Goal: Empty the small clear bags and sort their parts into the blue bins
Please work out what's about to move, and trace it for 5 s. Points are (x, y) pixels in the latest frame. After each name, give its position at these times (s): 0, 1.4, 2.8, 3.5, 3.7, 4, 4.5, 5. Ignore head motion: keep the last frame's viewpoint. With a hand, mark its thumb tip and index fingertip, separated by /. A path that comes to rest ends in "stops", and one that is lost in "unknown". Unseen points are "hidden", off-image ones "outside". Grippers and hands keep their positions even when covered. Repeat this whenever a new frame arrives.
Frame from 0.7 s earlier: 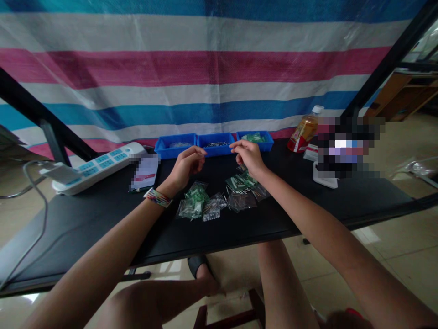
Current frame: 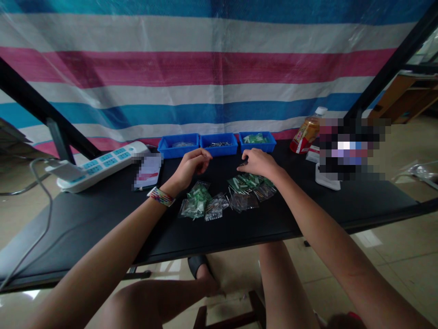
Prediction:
small clear plastic bag: (242, 169) (215, 161) (190, 147) hidden hidden hidden hidden hidden
small clear plastic bag: hidden hidden (206, 185) (217, 164) (220, 166) (218, 155) (216, 156) (215, 164)
left hand: (210, 159)/(210, 159) (214, 155)/(212, 166) (192, 150)/(192, 149) (217, 159)/(215, 164) (221, 166)/(217, 165) (219, 163)/(214, 163) (219, 166)/(215, 167) (215, 159)/(214, 167)
right hand: (238, 169)/(243, 160) (218, 162)/(219, 161) (213, 189)/(200, 189) (221, 154)/(223, 159) (219, 155)/(221, 154) (214, 162)/(219, 158) (214, 166)/(218, 161) (222, 163)/(215, 166)

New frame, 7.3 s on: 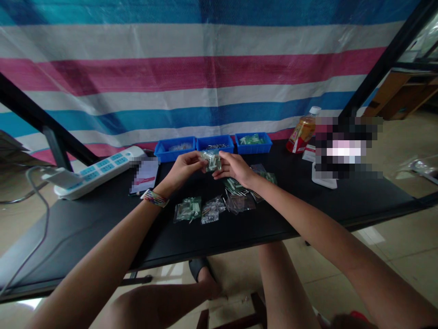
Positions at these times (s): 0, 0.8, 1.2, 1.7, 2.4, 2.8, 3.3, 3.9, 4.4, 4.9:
clear bag of green parts: (211, 161) (211, 163) (211, 157) (245, 139) (249, 140) (249, 140) (249, 140) (249, 140) (249, 140) hidden
clear bag of green parts: (233, 185) (233, 185) (233, 185) (233, 185) (232, 184) (232, 181) (219, 163) (215, 159) (215, 157) (236, 137)
left hand: (211, 163)/(206, 164) (208, 160)/(208, 168) (213, 165)/(209, 167) (211, 166)/(209, 163) (211, 167)/(210, 161) (212, 166)/(211, 163) (216, 165)/(213, 160) (206, 152)/(206, 166) (210, 159)/(210, 164) (206, 157)/(209, 158)
right hand: (215, 153)/(214, 162) (219, 162)/(207, 162) (214, 160)/(215, 149) (254, 138)/(248, 136) (230, 182)/(226, 180) (227, 178)/(226, 178) (221, 155)/(227, 153) (214, 163)/(220, 160) (222, 155)/(219, 147) (238, 138)/(234, 137)

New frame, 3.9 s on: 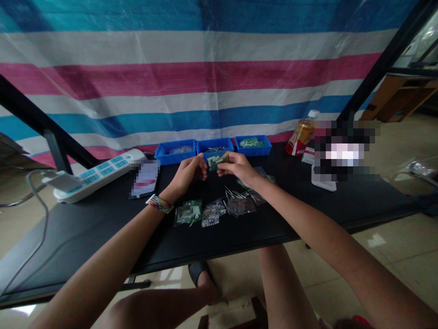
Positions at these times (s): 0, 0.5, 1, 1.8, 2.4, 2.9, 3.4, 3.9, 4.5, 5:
clear bag of green parts: (216, 162) (216, 160) (237, 140) (252, 143) (252, 143) (252, 143) (252, 143) (252, 143) (252, 143) hidden
clear bag of green parts: (248, 182) (248, 182) (248, 182) (248, 182) (248, 182) (227, 166) (221, 170) (217, 162) (214, 162) (238, 144)
left hand: (207, 155)/(206, 169) (211, 162)/(210, 167) (206, 160)/(209, 161) (208, 166)/(209, 163) (208, 165)/(209, 164) (218, 168)/(219, 165) (221, 176)/(218, 174) (217, 165)/(210, 175) (214, 164)/(211, 163) (213, 164)/(212, 161)
right hand: (215, 166)/(221, 163) (222, 158)/(220, 150) (238, 141)/(235, 140) (237, 176)/(238, 173) (241, 182)/(243, 178) (231, 161)/(232, 156) (224, 169)/(218, 163) (213, 167)/(219, 166) (224, 164)/(217, 155) (240, 144)/(241, 142)

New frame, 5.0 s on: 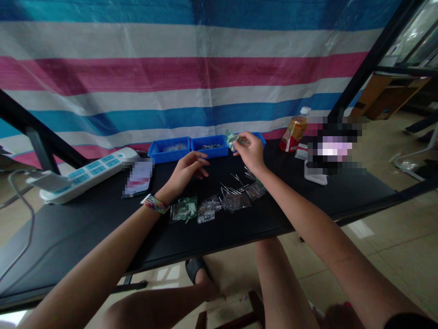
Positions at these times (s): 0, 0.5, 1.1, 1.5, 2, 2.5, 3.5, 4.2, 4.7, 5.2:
clear bag of green parts: (233, 141) (243, 140) (246, 139) stops
thin metal pin: (233, 176) (233, 176) (225, 178) (209, 163) (211, 159) (208, 162) hidden hidden hidden hidden
thin metal pin: (238, 178) (238, 178) (238, 178) (238, 178) (238, 178) (238, 178) (238, 178) (225, 177) (216, 171) (211, 165)
left hand: (207, 161)/(207, 158) (205, 163)/(206, 161) (208, 165)/(208, 163) (209, 162)/(207, 170) (207, 160)/(204, 164) (207, 162)/(204, 169) (216, 179)/(223, 177) (219, 180)/(223, 178) (215, 170)/(213, 174) (212, 165)/(208, 166)
right hand: (234, 141)/(235, 139) (252, 143)/(248, 138) (227, 180)/(227, 178) (209, 165)/(208, 166) (214, 156)/(217, 159) (212, 163)/(215, 159) (224, 152)/(219, 140) (230, 180)/(227, 179) (217, 173)/(218, 171) (211, 167)/(212, 167)

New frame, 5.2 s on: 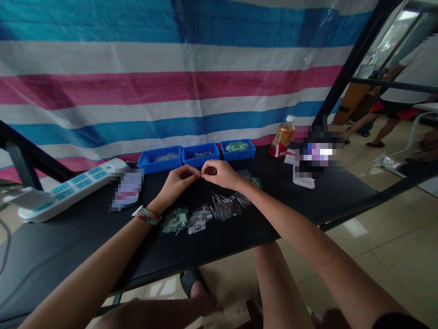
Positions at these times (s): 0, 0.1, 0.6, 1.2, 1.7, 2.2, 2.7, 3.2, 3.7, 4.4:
thin metal pin: hidden hidden hidden hidden hidden hidden (212, 192) (213, 191) (208, 182) (197, 171)
left hand: (202, 174)/(199, 176) (201, 173)/(198, 174) (204, 176)/(200, 172) (205, 178)/(198, 174) (196, 166)/(193, 179) (200, 171)/(194, 175) (208, 191)/(212, 186) (207, 191)/(210, 191) (206, 184)/(205, 183) (195, 168)/(194, 175)
right hand: (201, 176)/(203, 176) (201, 176)/(202, 175) (197, 172)/(203, 173) (201, 175)/(203, 174) (202, 172)/(205, 169) (200, 169)/(206, 169) (219, 158)/(214, 152) (211, 164)/(207, 164) (206, 172)/(203, 173) (195, 174)/(203, 171)

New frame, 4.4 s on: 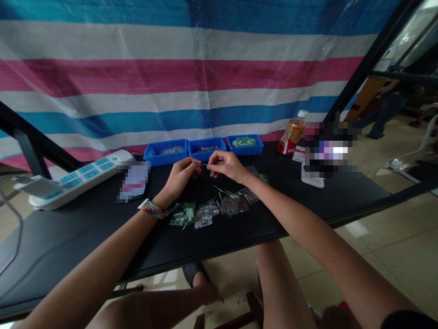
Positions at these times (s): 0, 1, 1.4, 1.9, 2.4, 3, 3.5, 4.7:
thin metal pin: (205, 164) (206, 162) (210, 149) hidden hidden hidden hidden hidden
thin metal pin: (218, 188) (218, 188) (218, 188) (216, 188) (206, 176) (208, 165) stops
left hand: (203, 162)/(201, 169) (202, 163)/(200, 164) (197, 161)/(195, 158) (199, 164)/(198, 163) (206, 170)/(203, 180) (206, 165)/(199, 172) stops
right hand: (203, 168)/(211, 165) (210, 162)/(214, 160) (215, 155)/(219, 152) (215, 188)/(221, 185) (207, 180)/(210, 180) (211, 161)/(214, 162) (209, 163)/(214, 162) (210, 165)/(213, 162)

